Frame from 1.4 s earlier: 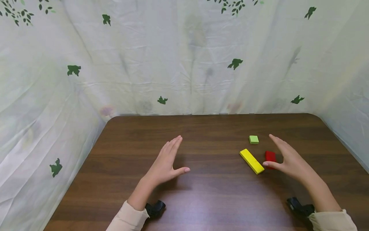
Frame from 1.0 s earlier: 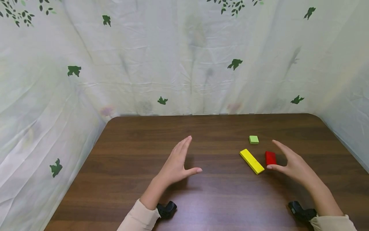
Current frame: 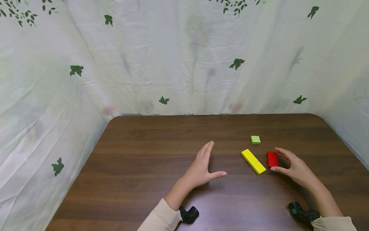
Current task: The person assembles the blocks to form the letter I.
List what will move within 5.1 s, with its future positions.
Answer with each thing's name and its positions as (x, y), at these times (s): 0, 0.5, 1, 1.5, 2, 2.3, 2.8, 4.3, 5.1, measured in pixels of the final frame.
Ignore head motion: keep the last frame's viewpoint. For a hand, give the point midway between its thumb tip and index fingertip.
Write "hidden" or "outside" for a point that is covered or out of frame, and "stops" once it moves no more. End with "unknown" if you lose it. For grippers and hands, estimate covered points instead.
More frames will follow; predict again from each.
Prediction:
long yellow block: (254, 162) (254, 162) (254, 162) (254, 162) (254, 162) (255, 161) (254, 160) (238, 154) (230, 155)

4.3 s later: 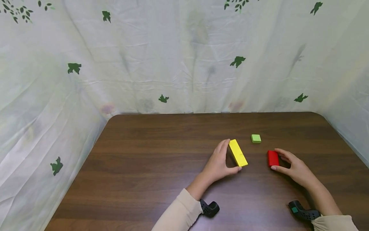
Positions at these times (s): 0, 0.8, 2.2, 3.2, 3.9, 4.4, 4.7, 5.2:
long yellow block: (238, 153) (231, 154) (215, 157) (214, 159) stops
left hand: (230, 153) (222, 154) (207, 156) stops

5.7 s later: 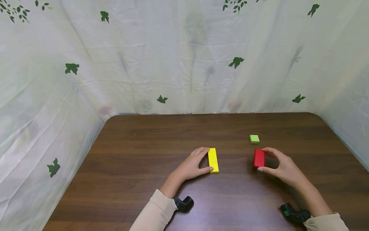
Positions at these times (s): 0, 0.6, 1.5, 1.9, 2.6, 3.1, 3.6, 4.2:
red block: (259, 158) (250, 161) (241, 168) (237, 172) (231, 178) (228, 181) (226, 182) (223, 184)
right hand: (255, 159) (246, 163) (237, 170) (232, 173) (226, 178) (223, 182) (221, 183) (217, 185)

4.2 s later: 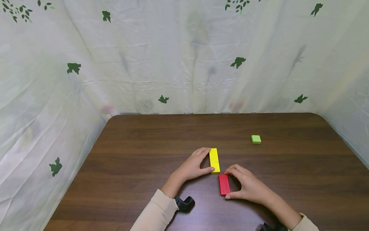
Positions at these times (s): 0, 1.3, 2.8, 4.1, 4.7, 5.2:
red block: (224, 185) (220, 184) (218, 182) stops

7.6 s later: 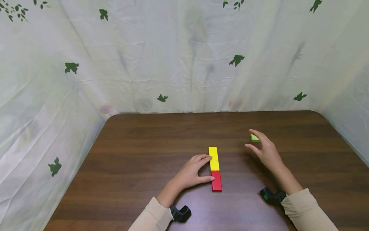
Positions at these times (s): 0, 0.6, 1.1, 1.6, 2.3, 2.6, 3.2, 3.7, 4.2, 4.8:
small light green block: (255, 138) (255, 138) (255, 138) (255, 138) (253, 138) (249, 137) (242, 135) (236, 133) (228, 134) (221, 135)
right hand: (242, 139) (248, 134) (249, 135) (250, 137) (247, 138) (244, 137) (237, 135) (230, 134) (223, 135) (216, 137)

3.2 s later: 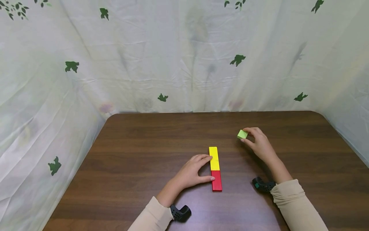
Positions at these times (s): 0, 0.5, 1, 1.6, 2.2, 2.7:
small light green block: (242, 135) (236, 133) (228, 134) (222, 135) (217, 138) (214, 139)
right hand: (237, 135) (231, 134) (223, 135) (216, 136) (212, 138) (209, 139)

